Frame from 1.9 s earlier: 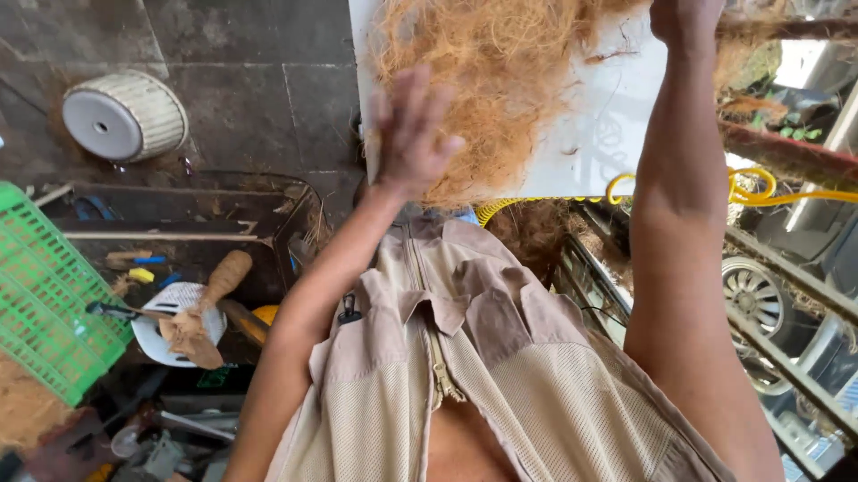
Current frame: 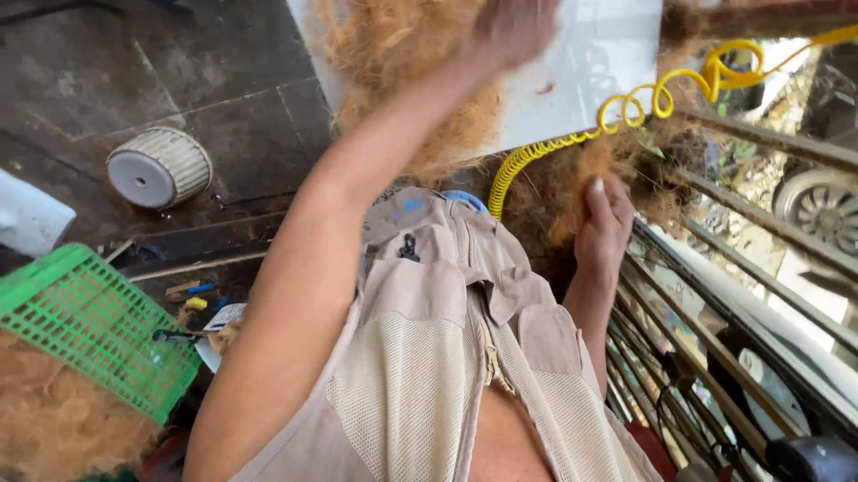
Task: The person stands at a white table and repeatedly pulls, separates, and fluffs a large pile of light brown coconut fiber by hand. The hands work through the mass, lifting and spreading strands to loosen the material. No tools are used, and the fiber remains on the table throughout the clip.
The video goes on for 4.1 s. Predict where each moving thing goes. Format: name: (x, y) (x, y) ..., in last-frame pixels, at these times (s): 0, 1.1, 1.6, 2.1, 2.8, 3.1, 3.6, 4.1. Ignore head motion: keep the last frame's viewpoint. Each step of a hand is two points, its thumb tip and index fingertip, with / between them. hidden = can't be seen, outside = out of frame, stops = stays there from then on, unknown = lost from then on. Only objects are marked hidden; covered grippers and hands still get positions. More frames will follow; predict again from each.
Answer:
pile of light brown coconut fiber: (409, 74) (402, 90) (407, 95) (412, 113) (420, 123) (419, 133) (407, 117) (431, 98)
left hand: (565, 46)/(573, 4) (352, 99)/(340, 85) (380, 120)/(345, 65) (367, 129)/(356, 96) (343, 132)/(340, 126) (350, 119)/(343, 103) (351, 119)/(346, 121) (389, 150)/(347, 115)
right hand: (593, 184)/(596, 212) (411, 96)/(421, 117) (394, 113)/(391, 122) (426, 140)/(432, 156) (465, 167)/(475, 162) (482, 174)/(496, 151) (422, 125)/(419, 133) (465, 134)/(507, 111)

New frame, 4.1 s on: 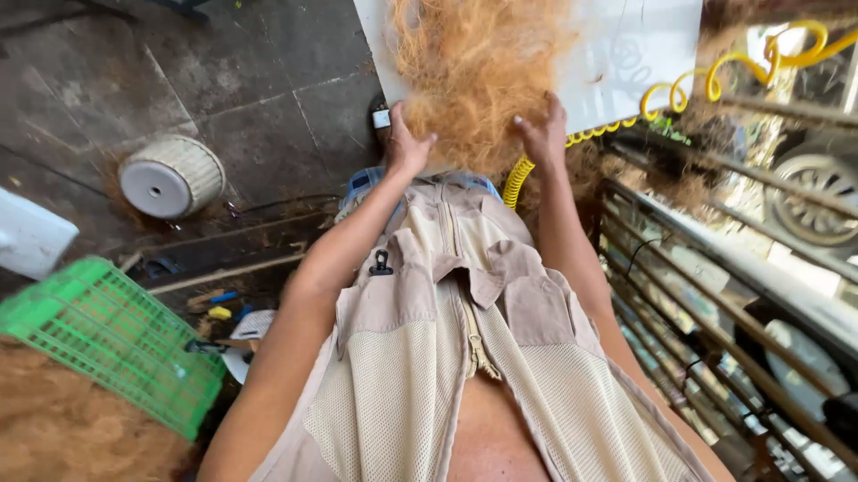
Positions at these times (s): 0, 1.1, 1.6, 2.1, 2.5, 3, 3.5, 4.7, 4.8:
pile of light brown coconut fiber: (476, 78) (462, 39) (472, 37) (443, 42) (418, 31) (425, 34) (448, 43) (453, 55) (453, 59)
left hand: (437, 129)/(395, 96) outside (493, 43)/outside (393, 12)/(397, 7) outside outside outside outside outside

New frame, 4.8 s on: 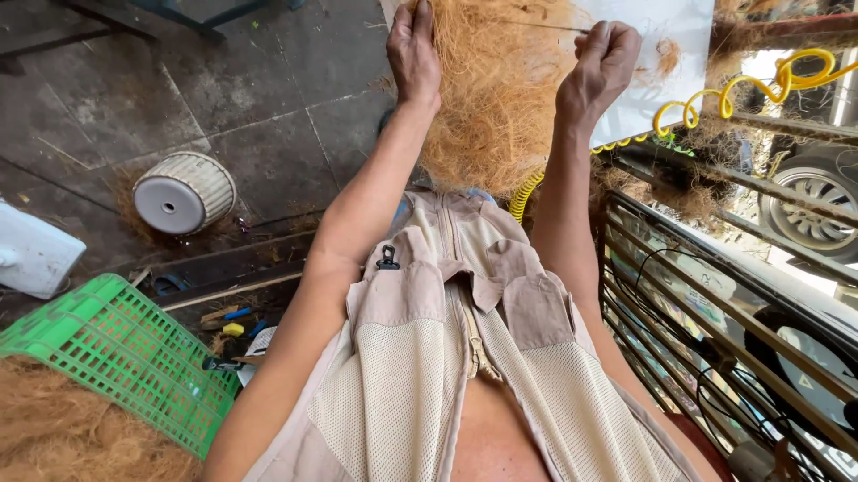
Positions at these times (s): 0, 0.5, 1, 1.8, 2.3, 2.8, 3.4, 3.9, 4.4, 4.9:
pile of light brown coconut fiber: (496, 87) (493, 90) (478, 86) (475, 81) (491, 85) (494, 89) (486, 83) (491, 81) (493, 76) (483, 71)
left hand: (424, 6)/outside (464, 11)/(474, 9) (369, 5)/outside (403, 30)/(409, 10) (468, 64)/(459, 37) (457, 40)/(445, 26) (414, 14)/outside (405, 28)/(396, 16) (426, 22)/(426, 25) (467, 45)/(465, 37)
right hand: (606, 27)/(595, 41) (704, 52)/(685, 51) outside (517, 34)/(520, 34) (565, 31)/(569, 29) (579, 40)/(593, 22) (556, 36)/(552, 42) (568, 54)/(565, 71) (585, 72)/(602, 34) (490, 19)/(485, 35)

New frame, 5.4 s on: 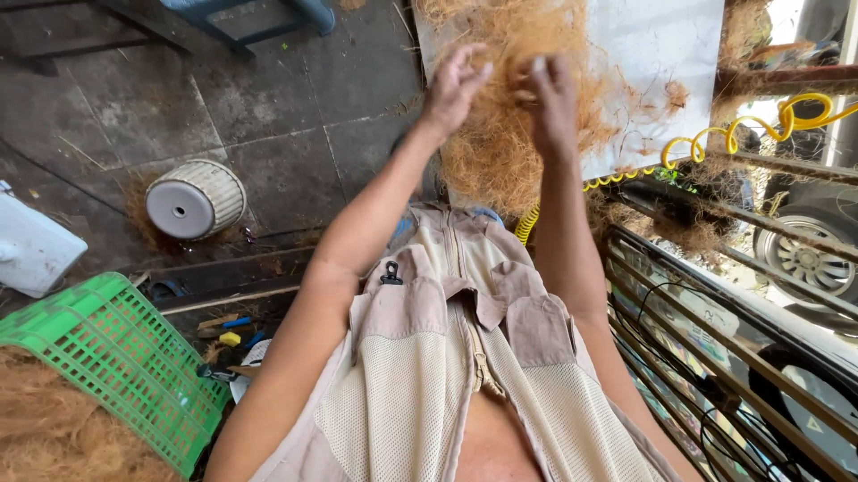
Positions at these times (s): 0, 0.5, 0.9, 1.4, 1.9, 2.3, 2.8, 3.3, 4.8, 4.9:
pile of light brown coconut fiber: (507, 96) (508, 104) (517, 101) (504, 21) (513, 28) (526, 28) (502, 25) (517, 29) (494, 41) (495, 41)
left hand: (485, 63)/(482, 47) (480, 83)/(478, 73) (480, 61)/(466, 65) outside outside (484, 8)/outside outside (462, 8)/(465, 10) outside outside
right hand: (534, 63)/(528, 69) (529, 80)/(525, 91) (540, 71)/(534, 76) (522, 41)/(521, 51) (501, 37)/(507, 41) (506, 31)/(501, 46) (524, 74)/(527, 69) (477, 16)/(477, 18) (541, 55)/(537, 62) (549, 53)/(542, 64)

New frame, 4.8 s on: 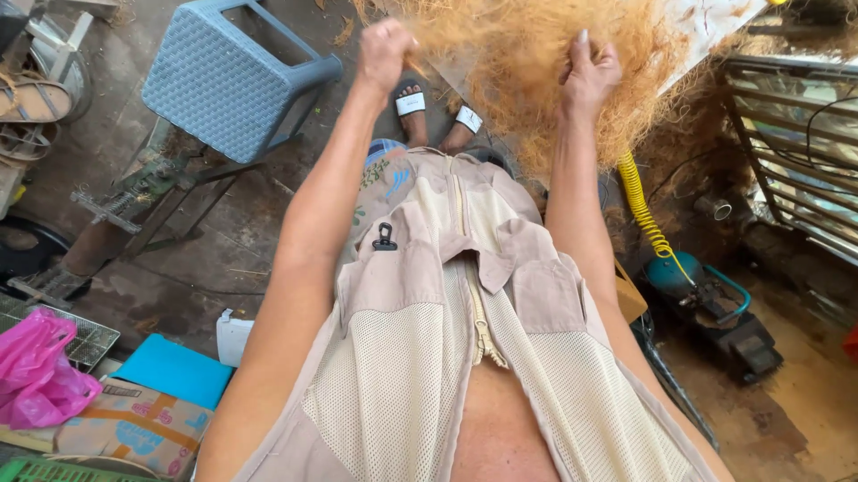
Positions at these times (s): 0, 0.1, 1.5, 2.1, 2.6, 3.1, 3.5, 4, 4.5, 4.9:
pile of light brown coconut fiber: (530, 60) (531, 60) (538, 51) (536, 50) (561, 44) (570, 61) (579, 84) (568, 96) (616, 105) (577, 93)
left hand: (415, 44)/(406, 54) (409, 32)/(395, 43) (477, 64)/(474, 25) (542, 138)/(580, 106) (579, 146)/(605, 99) (633, 145)/(638, 121) (600, 78)/(610, 85) (625, 132)/(649, 95) (621, 107)/(630, 80) (506, 79)/(506, 78)
right hand: (581, 37)/(581, 46) (590, 33)/(589, 48) (541, 95)/(553, 91) (629, 122)/(674, 112) (744, 32)/(798, 11) outside (703, 71)/(693, 53) (791, 74)/(814, 66) (782, 76)/(821, 79) (656, 50)/(654, 48)

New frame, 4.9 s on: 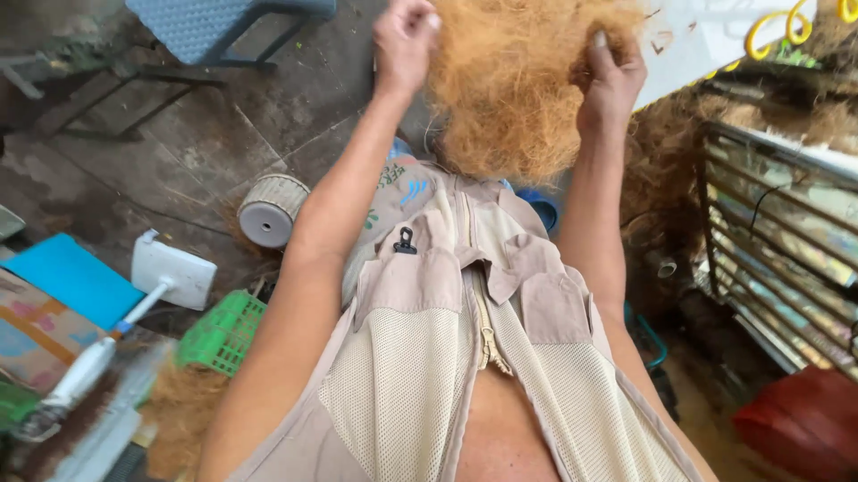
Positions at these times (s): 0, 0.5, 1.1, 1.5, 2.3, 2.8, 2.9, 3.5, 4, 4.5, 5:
pile of light brown coconut fiber: (516, 74) (489, 41) (489, 36) (483, 27) (468, 5) (482, 18) (485, 24) (495, 43) (486, 33) (482, 36) (490, 23)
left hand: (443, 30)/(443, 28) outside outside unknown
right hand: (593, 40)/(592, 37) (532, 77)/(541, 84) (545, 109)/(544, 117) (578, 100)/(606, 94) (484, 85)/(478, 79) (587, 127)/(587, 116) (559, 107)/(556, 96) (728, 211)/(728, 205) (613, 104)/(607, 103) (762, 198)/(748, 183) (574, 148)/(562, 149)

